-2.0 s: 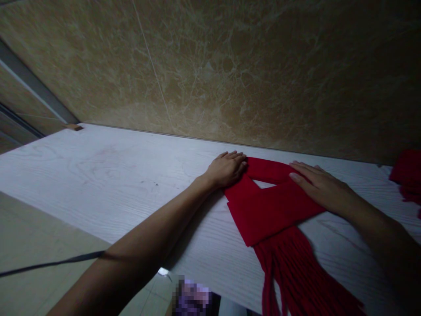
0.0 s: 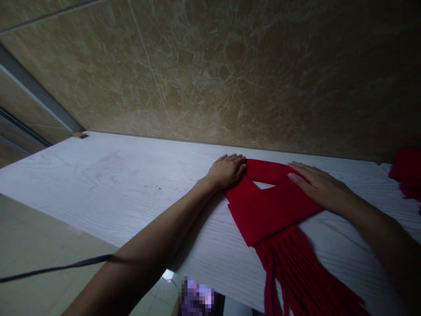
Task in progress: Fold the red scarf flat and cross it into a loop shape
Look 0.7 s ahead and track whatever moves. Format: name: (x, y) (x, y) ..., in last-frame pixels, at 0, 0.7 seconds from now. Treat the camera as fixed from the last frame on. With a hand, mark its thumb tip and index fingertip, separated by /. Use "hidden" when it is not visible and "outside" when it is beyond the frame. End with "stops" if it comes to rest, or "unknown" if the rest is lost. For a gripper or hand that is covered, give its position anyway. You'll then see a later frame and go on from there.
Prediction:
left hand: (245, 167)/(245, 159) (231, 156)/(221, 158)
right hand: (289, 175)/(284, 166) (314, 163)/(317, 173)

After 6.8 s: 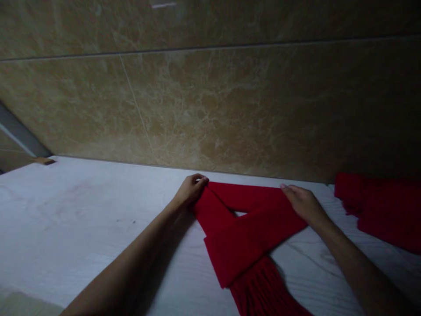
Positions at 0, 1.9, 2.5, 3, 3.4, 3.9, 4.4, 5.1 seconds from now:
left hand: (208, 176)/(208, 183) (196, 165)/(201, 174) (223, 190)/(225, 183) stops
right hand: (281, 184)/(287, 199) (254, 200)/(252, 205) (263, 191)/(260, 184) (259, 196)/(256, 188) stops

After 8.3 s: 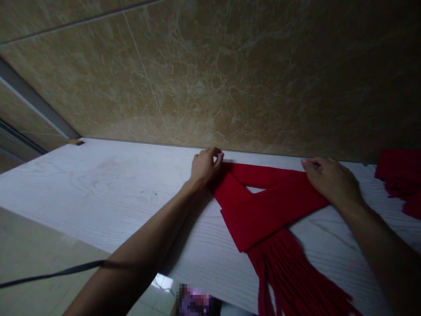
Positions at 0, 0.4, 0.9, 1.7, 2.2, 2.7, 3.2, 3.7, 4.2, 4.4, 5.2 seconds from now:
left hand: (222, 155)/(221, 156) (220, 161)/(214, 167) stops
right hand: (302, 162)/(301, 166) (301, 167)/(303, 180) stops

